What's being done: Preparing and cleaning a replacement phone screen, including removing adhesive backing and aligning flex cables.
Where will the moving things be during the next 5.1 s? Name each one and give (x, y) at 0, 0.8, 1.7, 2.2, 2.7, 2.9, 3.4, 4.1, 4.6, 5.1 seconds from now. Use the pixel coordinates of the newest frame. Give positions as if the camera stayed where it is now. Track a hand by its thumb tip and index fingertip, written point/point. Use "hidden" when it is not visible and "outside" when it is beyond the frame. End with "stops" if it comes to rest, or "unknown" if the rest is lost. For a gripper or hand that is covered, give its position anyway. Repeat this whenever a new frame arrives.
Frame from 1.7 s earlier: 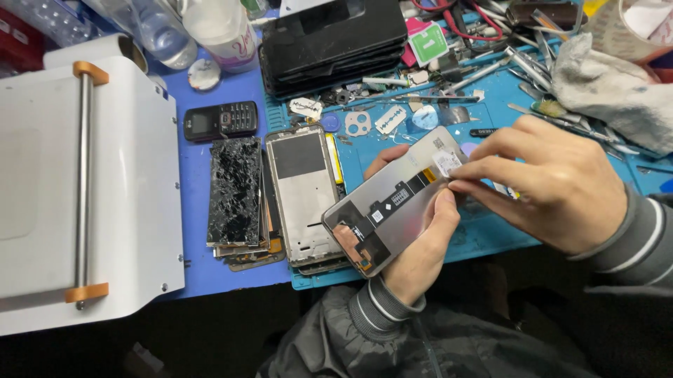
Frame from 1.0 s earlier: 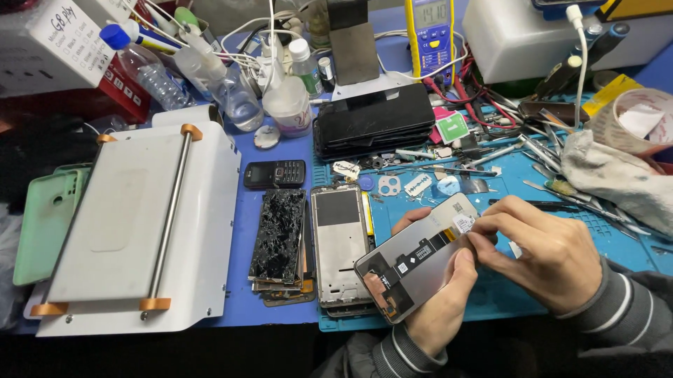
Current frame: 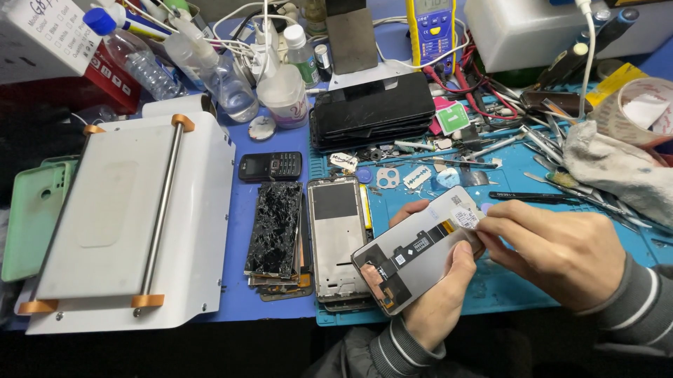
left hand: (463, 249)/(426, 203) (469, 254)/(438, 206) (461, 249)/(426, 201) (463, 251)/(429, 202) (460, 250)/(427, 204) (462, 252)/(430, 204) (462, 253)/(429, 206) (457, 252)/(420, 205) (451, 255)/(432, 207) (383, 229)/(454, 203)
right hand: (492, 241)/(490, 220) (495, 237)/(491, 220) (487, 226)/(479, 216) (486, 223)/(482, 216) (505, 209)/(494, 204) (490, 239)/(482, 218) (487, 229)/(483, 215) (504, 226)/(493, 219) (527, 233)/(525, 222) (517, 254)/(530, 231)

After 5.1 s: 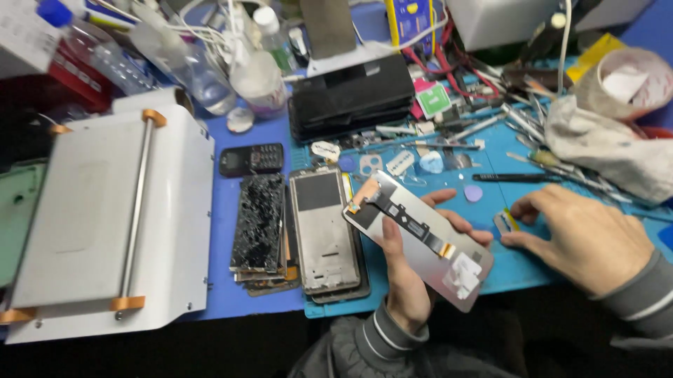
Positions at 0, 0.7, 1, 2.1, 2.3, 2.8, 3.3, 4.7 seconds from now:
replacement phone screen with flex cable: (419, 240) (425, 242) (424, 231) (430, 211) (433, 209) (436, 207) (437, 208) (420, 221)
razor blade with yellow taped edge: (506, 224) (514, 239) (509, 230) (475, 234) (471, 236) (470, 235) (471, 237) (480, 233)
left hand: (376, 224)/(449, 193) (373, 220)/(436, 193) (372, 210)/(450, 200) (399, 215)/(458, 202) (405, 216)/(459, 202) (414, 221)/(469, 217) (418, 223)/(468, 218) (443, 225)/(446, 200)
right hand: (514, 241)/(527, 218) (523, 248)/(537, 249) (512, 253)/(512, 240) (480, 265)/(489, 262) (475, 270)/(485, 265) (473, 272)/(473, 254) (474, 274)/(474, 256) (483, 270)/(482, 253)

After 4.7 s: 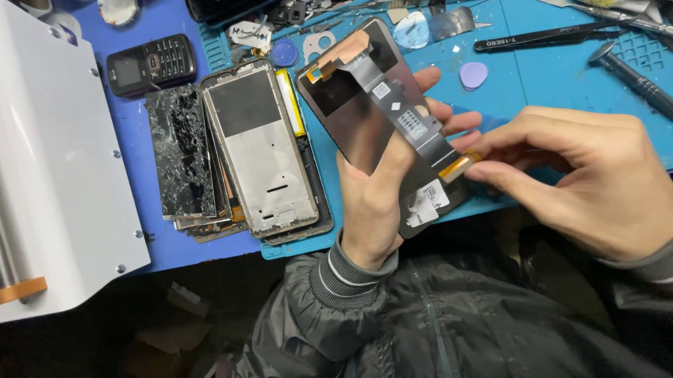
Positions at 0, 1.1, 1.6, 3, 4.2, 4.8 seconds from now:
left hand: (416, 130)/(426, 78) (447, 136)/(441, 89) (450, 142)/(445, 95) (450, 142)/(443, 95) (444, 142)/(441, 97) (439, 136)/(444, 96)
right hand: (478, 177)/(478, 154) (464, 179)/(467, 156) (477, 178)/(457, 156) (474, 181)/(442, 165) (475, 182)/(452, 164) (461, 186)/(440, 174)

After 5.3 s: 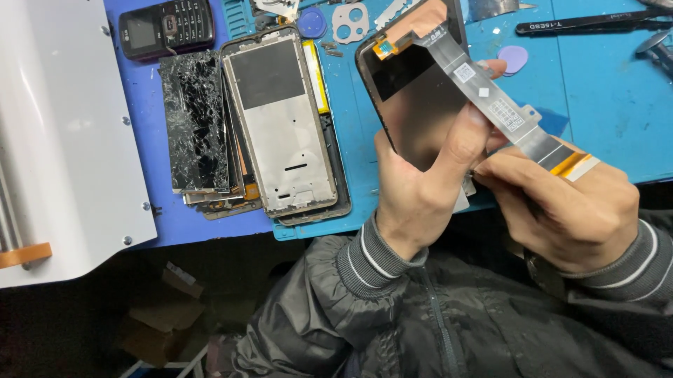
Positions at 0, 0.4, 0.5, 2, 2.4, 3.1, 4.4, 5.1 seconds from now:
left hand: (485, 120)/(488, 72) (486, 119)/(490, 75) (485, 119)/(490, 76) (479, 114)/(504, 95) (477, 112)/(501, 89) (473, 112)/(497, 70) (479, 118)/(493, 65) (488, 125)/(504, 79)
right hand: (501, 174)/(491, 160) (504, 175)/(480, 160) (503, 177)/(478, 162) (483, 169)/(469, 163) (479, 166)/(460, 164) (494, 183)/(484, 167) (511, 180)/(497, 164) (507, 186)/(478, 166)

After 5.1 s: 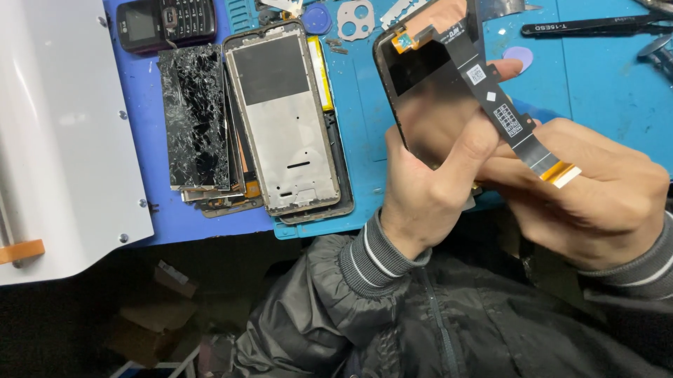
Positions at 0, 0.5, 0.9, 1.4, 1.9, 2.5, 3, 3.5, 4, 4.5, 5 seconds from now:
razor blade with yellow taped edge: (475, 187) (475, 188) (475, 190) (532, 151) (566, 128) (578, 130) stops
left hand: (490, 124)/(507, 77) (489, 118)/(505, 86) (483, 118)/(505, 81) (486, 121)/(504, 84) (481, 117)/(494, 59) (477, 112)/(484, 58) (486, 120)/(500, 70) (493, 121)/(503, 73) (487, 121)/(500, 67) (490, 122)/(503, 73) (487, 126)/(506, 93)
right hand: (507, 184)/(479, 165) (499, 204)/(472, 186) (513, 191)/(471, 169) (497, 197)/(470, 178) (569, 149)/(596, 94) (496, 173)/(489, 161) (483, 176)/(492, 169) (489, 183)/(495, 173) (507, 189)/(484, 176) (513, 170)/(485, 162) (575, 181)/(566, 147)

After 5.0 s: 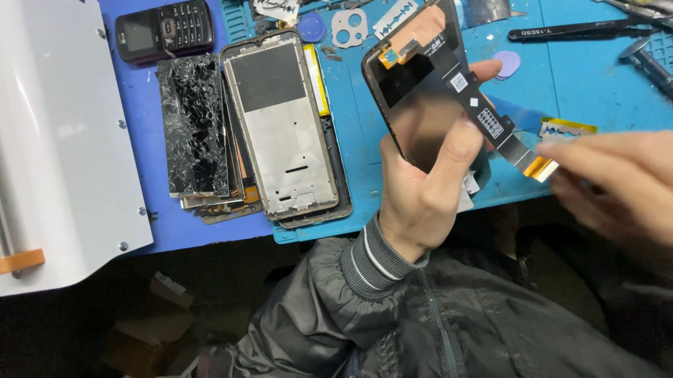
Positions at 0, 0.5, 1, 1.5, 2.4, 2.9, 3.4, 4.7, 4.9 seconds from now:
replacement phone screen with flex cable: (425, 101) (426, 102) (444, 92) (442, 91) (441, 93) (446, 94) stops
razor blade with yellow taped edge: (567, 130) (560, 142) (498, 181) (474, 196) (464, 201) (466, 197) (464, 202) (449, 211) (451, 211)
left hand: (473, 129)/(490, 97) (469, 122)/(487, 89) (479, 114)/(504, 86) (482, 117)/(506, 86) (480, 117)/(495, 106) (486, 121)/(504, 111) (488, 121)/(509, 113) (487, 121)/(507, 85) (486, 121)/(509, 115)
right hand: (561, 181)/(550, 149) (557, 152)/(573, 130) (517, 180)/(495, 164) (484, 188)/(468, 172) (485, 189)/(470, 172) (482, 181)/(482, 161) (484, 182)/(481, 163) (507, 184)/(477, 176) (504, 181)/(477, 168)

